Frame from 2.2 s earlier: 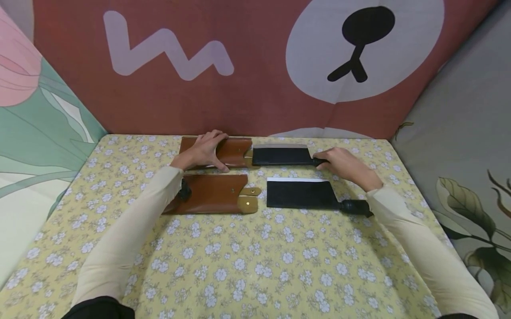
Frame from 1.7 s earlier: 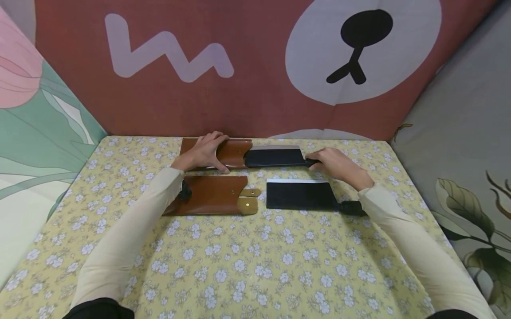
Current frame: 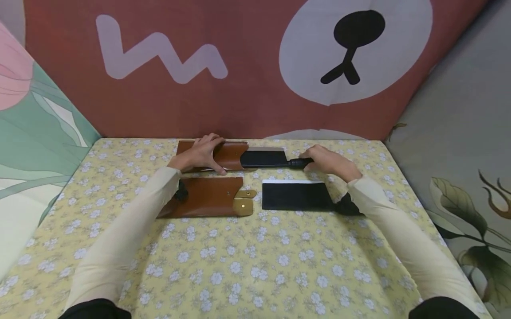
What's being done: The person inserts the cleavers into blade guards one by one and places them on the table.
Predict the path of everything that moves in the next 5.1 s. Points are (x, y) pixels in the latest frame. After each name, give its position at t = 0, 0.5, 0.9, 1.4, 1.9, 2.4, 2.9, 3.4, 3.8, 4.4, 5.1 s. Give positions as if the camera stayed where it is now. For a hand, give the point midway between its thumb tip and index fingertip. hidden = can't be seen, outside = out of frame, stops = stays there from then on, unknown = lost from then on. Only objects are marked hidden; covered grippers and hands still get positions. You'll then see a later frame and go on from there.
narrower black cleaver: (272, 159) (267, 159) (265, 160) (263, 160) stops
right hand: (303, 165) (293, 165) (289, 164) (284, 165) (278, 167) (277, 164) (273, 165) (270, 165) (269, 165) (266, 165) (265, 163)

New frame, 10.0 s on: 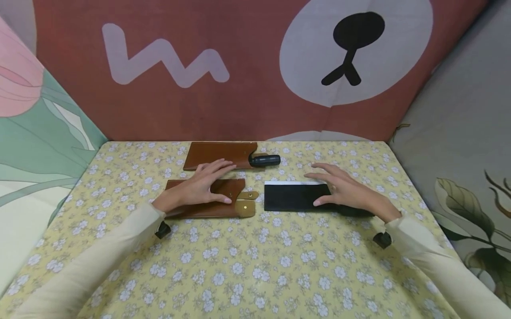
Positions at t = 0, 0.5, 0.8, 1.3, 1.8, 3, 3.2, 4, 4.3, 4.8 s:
wider black cleaver: (307, 198) (307, 198) (307, 198) (307, 198) (308, 198) (303, 190) (299, 190) (291, 190) stops
left hand: (236, 183) (234, 190) (232, 193) (231, 199) (230, 201) (234, 192) stops
right hand: (312, 190) (324, 192) (331, 198) (341, 216) (345, 217) (340, 205) (337, 205) (328, 203) stops

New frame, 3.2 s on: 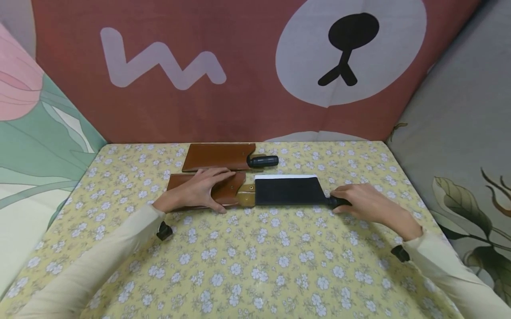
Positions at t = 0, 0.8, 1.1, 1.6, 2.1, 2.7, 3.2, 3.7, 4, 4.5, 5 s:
wider black cleaver: (297, 191) (288, 191) (288, 190) (287, 191) (279, 190) (277, 192) (278, 193) (277, 192) (277, 191) (273, 191) (274, 194)
brown leather blade guard: (208, 191) (208, 190) (208, 190) (208, 191) (209, 191) (209, 192) (210, 192) (211, 192) (211, 191) (212, 191) (219, 193)
right hand: (335, 205) (326, 203) (326, 202) (324, 203) (314, 202) (308, 204) (317, 203) (315, 202) (312, 201) (306, 199) (300, 200)

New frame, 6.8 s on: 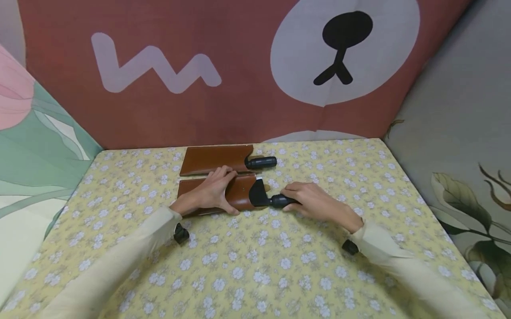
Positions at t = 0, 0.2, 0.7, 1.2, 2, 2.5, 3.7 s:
left hand: (241, 192) (241, 192) (237, 193) (227, 194) stops

